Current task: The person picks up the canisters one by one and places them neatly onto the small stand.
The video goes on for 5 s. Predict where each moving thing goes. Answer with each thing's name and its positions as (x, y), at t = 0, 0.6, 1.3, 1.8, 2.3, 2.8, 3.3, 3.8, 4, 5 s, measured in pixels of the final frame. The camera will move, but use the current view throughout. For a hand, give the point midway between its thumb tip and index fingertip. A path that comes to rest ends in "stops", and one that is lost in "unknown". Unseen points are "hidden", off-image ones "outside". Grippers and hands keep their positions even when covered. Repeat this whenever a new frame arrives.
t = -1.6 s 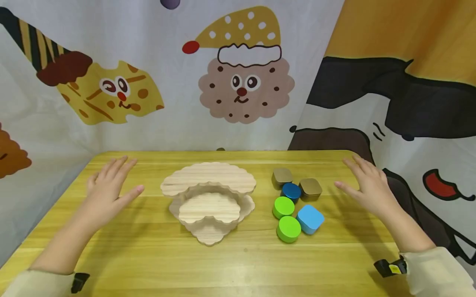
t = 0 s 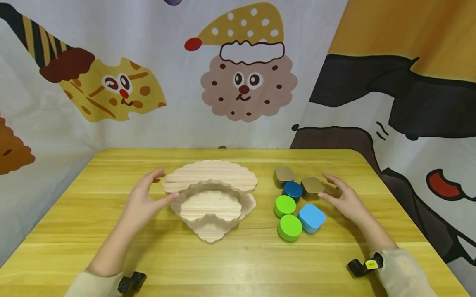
gold square canister: (312, 188) (312, 188) (312, 188) (310, 188) (313, 187) (319, 182) (322, 177) (317, 174) (308, 173) (254, 168)
right hand: (323, 185) (320, 187) (318, 186) (316, 186) (319, 186) (326, 182) (329, 176) (323, 173) (315, 171) (259, 166)

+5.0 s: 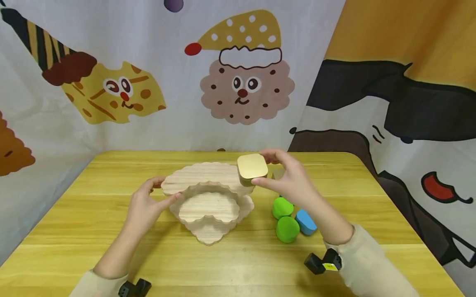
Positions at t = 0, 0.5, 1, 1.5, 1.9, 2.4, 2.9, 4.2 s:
gold square canister: (252, 169) (220, 166) (195, 165) (180, 167) (173, 171) (173, 175) stops
right hand: (257, 168) (224, 165) (199, 164) (182, 163) (176, 168) (175, 173) (175, 174) (251, 192)

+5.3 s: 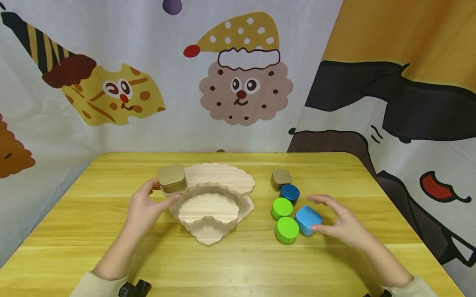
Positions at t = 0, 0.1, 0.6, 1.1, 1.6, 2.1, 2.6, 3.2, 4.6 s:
light blue square canister: (308, 220) (308, 220) (308, 220) (309, 220) (310, 219) (311, 215) (307, 209) (288, 194) (219, 165)
right hand: (311, 214) (313, 214) (311, 218) (310, 219) (310, 218) (313, 213) (309, 207) (288, 193) (218, 163)

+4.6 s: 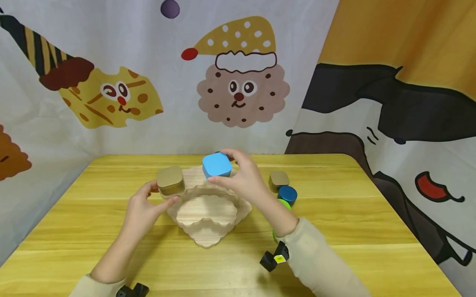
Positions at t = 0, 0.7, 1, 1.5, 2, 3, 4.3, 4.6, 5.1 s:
light blue square canister: (217, 167) (199, 167) (197, 168) stops
right hand: (216, 165) (197, 165) (195, 166) (194, 168) (194, 168) (239, 184) (289, 228) (291, 231) (289, 232)

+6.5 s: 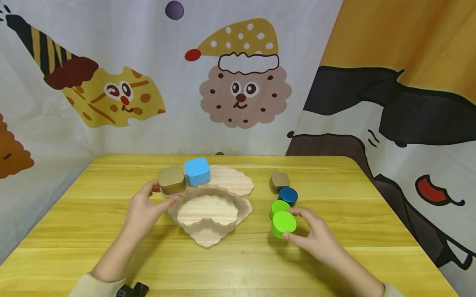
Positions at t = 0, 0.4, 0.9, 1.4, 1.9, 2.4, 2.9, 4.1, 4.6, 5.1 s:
green round canister: (283, 224) (280, 214) (268, 196) (256, 179) (241, 166) (229, 161) (222, 165) (221, 170) stops
right hand: (286, 224) (282, 215) (271, 194) (258, 178) (243, 165) (231, 160) (223, 164) (228, 164) (251, 169) (268, 184)

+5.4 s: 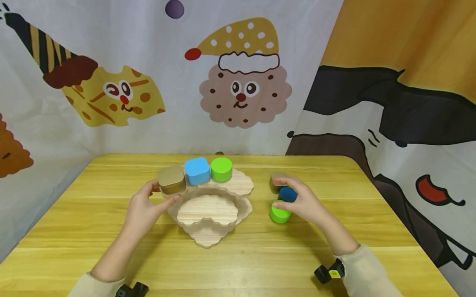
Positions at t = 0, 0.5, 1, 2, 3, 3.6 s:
green round canister: (280, 213) (280, 213) (280, 213) (280, 211) (277, 202) (270, 188)
right hand: (274, 193) (278, 202) (278, 208) (277, 211) (273, 202) (268, 187)

